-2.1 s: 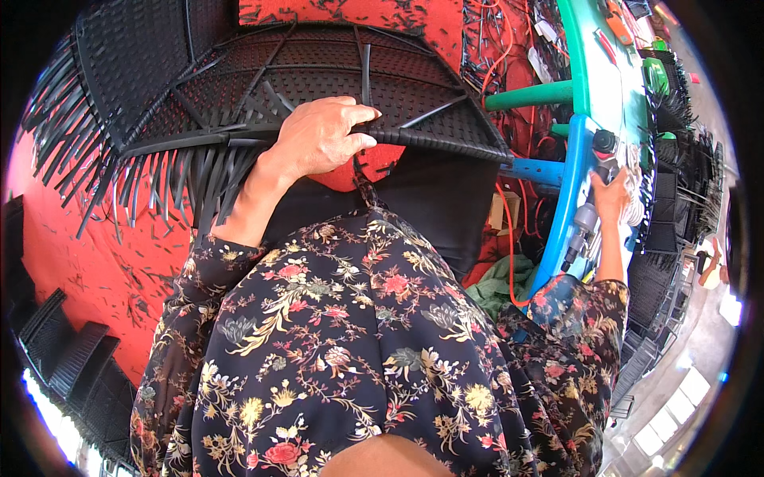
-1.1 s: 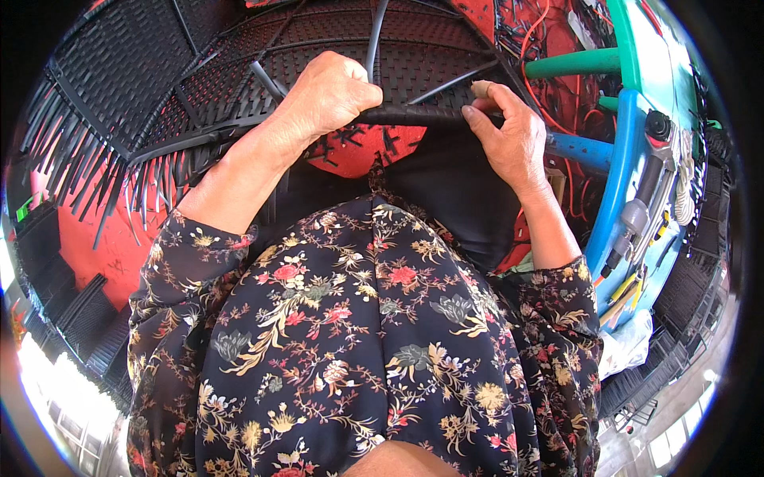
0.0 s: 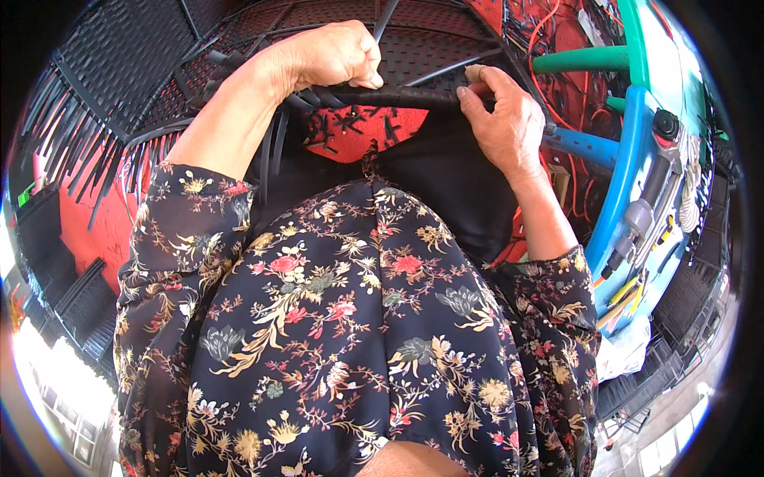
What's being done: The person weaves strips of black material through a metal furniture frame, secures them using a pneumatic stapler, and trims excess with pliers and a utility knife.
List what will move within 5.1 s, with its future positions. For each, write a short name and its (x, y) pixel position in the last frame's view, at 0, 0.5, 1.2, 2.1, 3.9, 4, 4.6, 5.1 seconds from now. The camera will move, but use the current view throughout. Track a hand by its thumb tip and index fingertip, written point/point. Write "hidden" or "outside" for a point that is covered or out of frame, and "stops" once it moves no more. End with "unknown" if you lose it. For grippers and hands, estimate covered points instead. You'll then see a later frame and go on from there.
black woven chair frame: (281, 48) (281, 51) (274, 55) (335, 21) (247, 18) (248, 18) (238, 22) (234, 21)
yellow-handled pliers: (627, 287) (627, 287) (627, 287) (627, 287) (472, 77) (466, 77) (456, 86) (465, 84)
short black plastic strips: (383, 24) (380, 28) (365, 42) (381, 39) (367, 14) (366, 15) (385, 30) (382, 25)
left hand: (374, 84)/(348, 82) (373, 89)/(347, 83) (361, 110)/(368, 85) (373, 89)/(395, 63) (382, 49)/(379, 48) (384, 49)/(382, 48) (402, 56)/(402, 58) (405, 49)/(402, 53)
right hand: (462, 93)/(471, 76) (458, 88)/(467, 71) (461, 88)/(470, 74) (445, 75)/(456, 74) (491, 121)/(506, 73) (483, 119)/(498, 76) (481, 119)/(483, 81) (487, 118)/(488, 83)

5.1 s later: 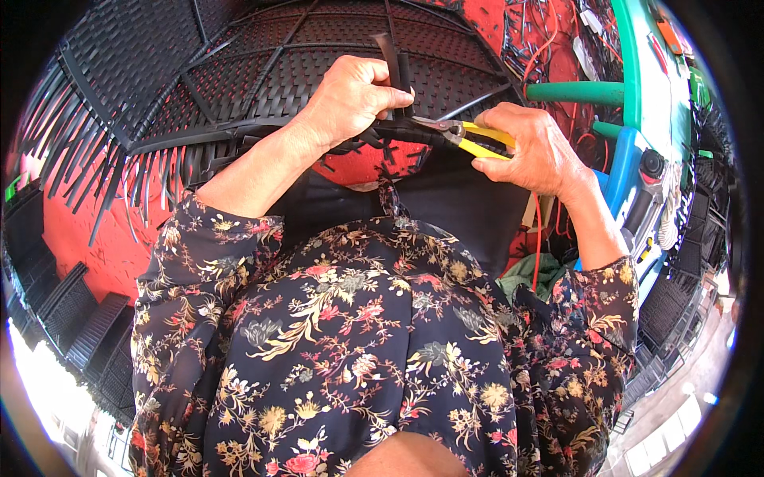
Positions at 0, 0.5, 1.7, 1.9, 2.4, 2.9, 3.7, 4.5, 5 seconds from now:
black woven chair frame: (275, 72) (277, 76) (300, 68) (300, 68) (300, 68) (300, 68) (231, 90) (252, 107) (259, 118)
yellow-handled pliers: (464, 134) (453, 132) (595, 285) stops
short black plastic strips: (395, 74) (398, 79) (497, 184) (490, 209) hidden hidden hidden hidden hidden
left hand: (414, 98)/(411, 101) (416, 98)/(407, 105) (469, 212)/(462, 201) (475, 230)/(472, 214) (494, 326)/(484, 289) outside (394, 250)/(402, 232) (251, 105)/(239, 94) (241, 222)/(244, 201)
right hand: (482, 160)/(484, 128) (467, 156)/(473, 127) (541, 232)/(559, 206) (485, 206)/(494, 197) (632, 255)/(644, 254) (535, 200)/(548, 170) (401, 128)/(404, 86) (463, 90)/(466, 49) (436, 88)/(454, 72)

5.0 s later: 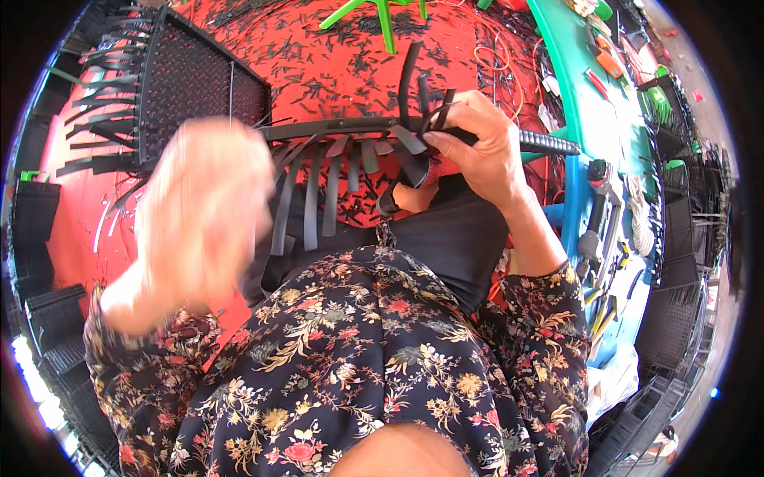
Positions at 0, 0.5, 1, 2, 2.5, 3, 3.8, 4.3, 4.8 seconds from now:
black woven chair frame: (292, 125) (314, 116) (296, 116) (285, 129) (306, 122) (317, 131) (359, 114) (345, 103) (340, 100)
left hand: (259, 210)/(267, 187) (440, 142)/(435, 126) (408, 128)/(401, 116) (409, 136)/(409, 117) (408, 130)/(440, 108) (405, 133)/(434, 116) (389, 77)/(416, 59) (403, 47)/(425, 35) (402, 52)/(426, 36)
right hand: (429, 139)/(442, 123) (449, 94)/(453, 107) (457, 109)/(454, 130) (435, 22)/(440, 53) (415, 46)/(428, 55) (417, 81)/(414, 73) (419, 92)/(455, 40) (416, 61)/(444, 24) (448, 70)/(470, 52)

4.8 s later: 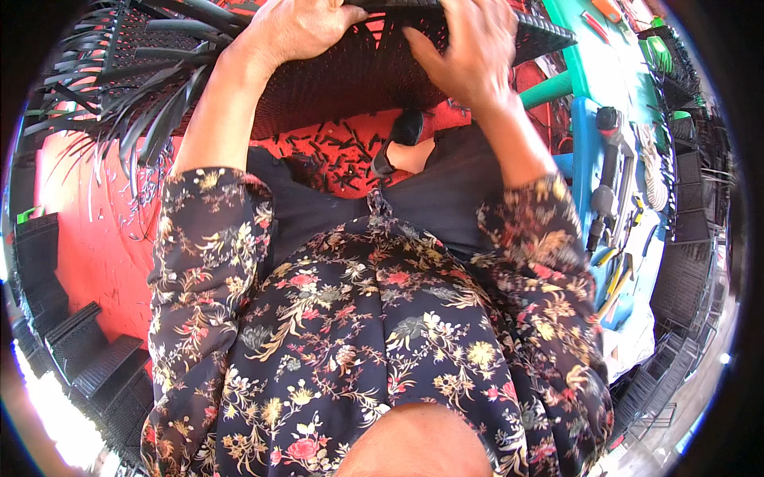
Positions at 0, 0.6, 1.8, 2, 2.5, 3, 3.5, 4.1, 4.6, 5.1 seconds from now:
black woven chair frame: (304, 72) (318, 77) (315, 61) (320, 54) (322, 51) (318, 59) (318, 62) (251, 127) (260, 165) (265, 166)
left hand: (369, 10)/outside (367, 14)/outside outside (338, 2)/outside outside (349, 2)/outside (353, 6)/outside (368, 133)/(407, 100) (360, 212)/(391, 179) (359, 213)/(396, 178)
right hand: (425, 22)/outside (380, 58)/(390, 70) (370, 81)/(360, 49) (389, 83)/(380, 57) (383, 85)/(377, 46) (379, 45)/(403, 33) (387, 25)/(410, 35) (406, 86)/(384, 85) (396, 136)/(380, 119) (401, 160)/(367, 152)

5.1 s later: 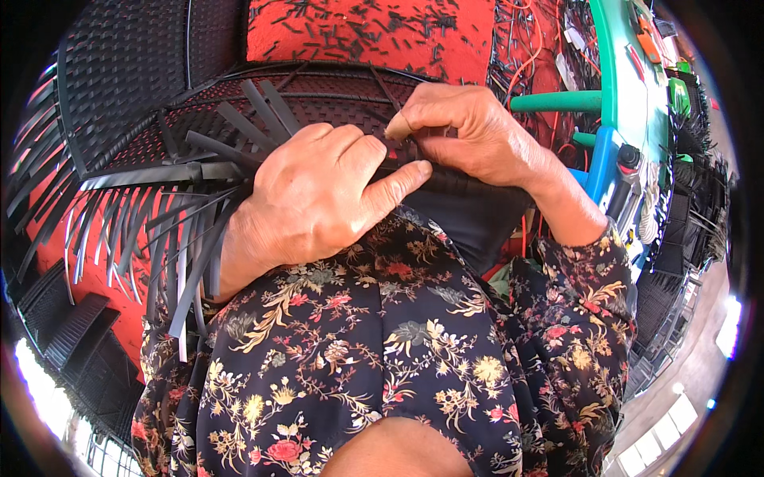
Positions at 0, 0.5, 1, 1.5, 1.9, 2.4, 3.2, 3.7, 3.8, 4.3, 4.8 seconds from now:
black woven chair frame: (269, 125) (274, 112) (281, 79) (289, 39) (283, 31) (299, 22) (310, 28) (317, 27) (316, 25) (309, 23) (309, 32)
left hand: (369, 193)/(419, 164) (360, 160)/(416, 141) (370, 104)/(418, 87) (364, 47)/(430, 36) (367, 39)/(426, 23) (375, 3)/outside (405, 5)/outside (424, 4)/outside (428, 6)/outside (419, 14)/outside (415, 25)/(388, 5)
right hand: (422, 142)/(387, 126) (422, 116)/(385, 95) (431, 51)/(411, 39) (416, 23)/(400, 8) (424, 34)/(393, 26) (406, 25)/(405, 9) (428, 35)/(439, 40) outside outside outside (408, 2)/(413, 1)

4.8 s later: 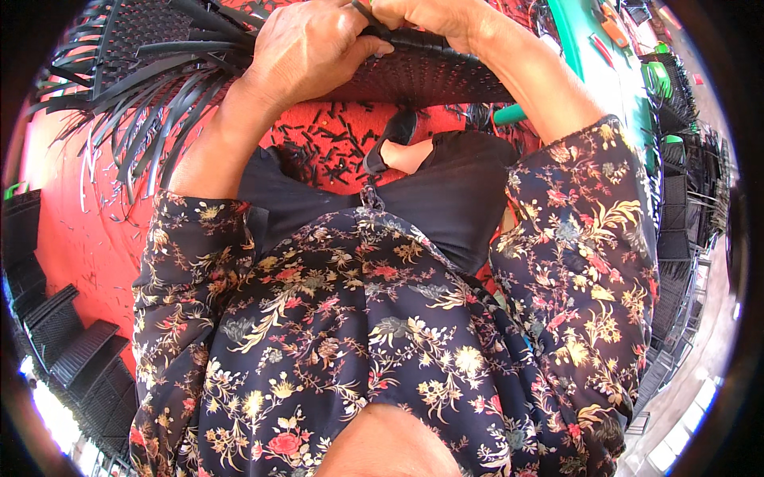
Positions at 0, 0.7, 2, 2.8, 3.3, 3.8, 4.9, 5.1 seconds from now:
black woven chair frame: (292, 66) (301, 64) (313, 62) (281, 54) (274, 76) (280, 71) (270, 77) (277, 70)
gray pneumatic stapler: (604, 179) (604, 179) (604, 179) (596, 183) (621, 185) (574, 178) (547, 166) (550, 165)
left hand: (380, 50)/(356, 35) (392, 52)/(371, 34) (379, 51)/(373, 30) (391, 52)/(385, 36) (402, 67)/(394, 49) (415, 63)/(407, 49) (413, 62)/(412, 62) (420, 65)/(419, 65)
right hand: (376, 30)/(381, 28) (397, 32)/(408, 36) (489, 83)/(511, 40) (582, 176)/(613, 180) (604, 176)/(611, 187) (546, 239)/(543, 206) (523, 208)/(510, 174) (522, 205)/(520, 200)

